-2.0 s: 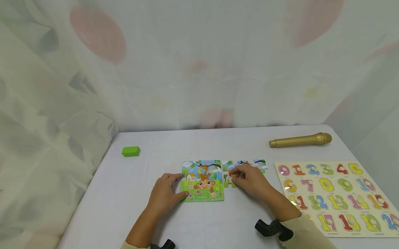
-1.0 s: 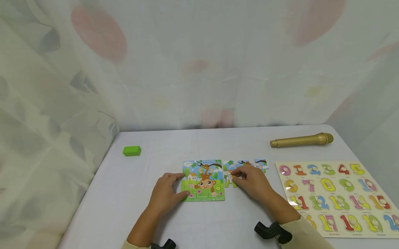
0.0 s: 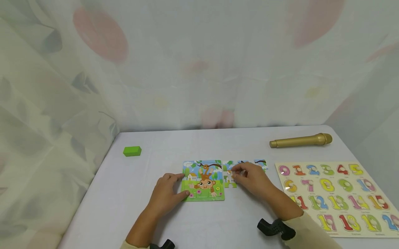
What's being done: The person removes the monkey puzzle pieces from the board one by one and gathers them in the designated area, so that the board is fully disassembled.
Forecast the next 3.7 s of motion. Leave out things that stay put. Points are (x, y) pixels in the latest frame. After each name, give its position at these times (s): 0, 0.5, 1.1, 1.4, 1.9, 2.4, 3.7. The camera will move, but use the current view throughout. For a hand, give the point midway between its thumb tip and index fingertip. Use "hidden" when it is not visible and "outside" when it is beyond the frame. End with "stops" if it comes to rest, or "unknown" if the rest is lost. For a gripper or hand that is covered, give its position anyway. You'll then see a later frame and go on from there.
left hand: (182, 185) (190, 183) stops
right hand: (229, 174) (215, 170) (199, 172) (200, 174) (202, 175) (199, 173) (201, 170)

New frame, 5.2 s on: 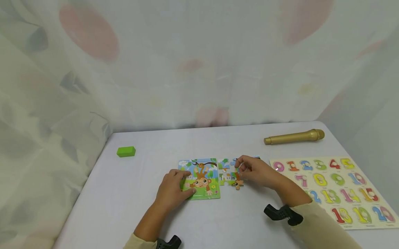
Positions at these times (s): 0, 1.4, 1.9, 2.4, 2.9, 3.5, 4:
left hand: (187, 183) (188, 183) (188, 183) (188, 183) (196, 181) stops
right hand: (235, 172) (239, 172) (238, 173) (238, 173) (235, 169) (211, 169) (205, 175)

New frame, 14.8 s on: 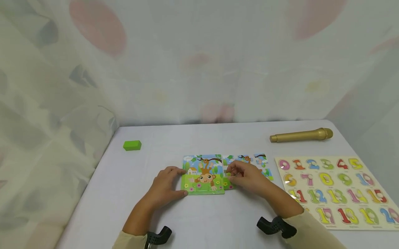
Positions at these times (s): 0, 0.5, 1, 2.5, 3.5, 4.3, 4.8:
green corner puzzle piece with flowers: (229, 183) (234, 190) (232, 192) (231, 197) stops
right hand: (224, 177) (230, 183) (228, 186) (216, 176) (202, 181) (201, 182) (199, 184)

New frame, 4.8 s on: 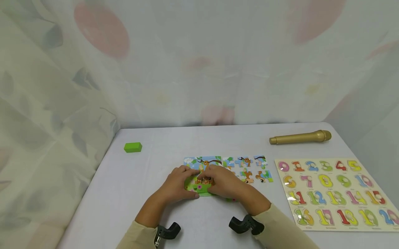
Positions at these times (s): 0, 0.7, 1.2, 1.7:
green edge puzzle piece with pink flower: (203, 187) (204, 186) (205, 184) (213, 184)
right hand: (199, 185) (198, 183) (200, 179) (208, 178)

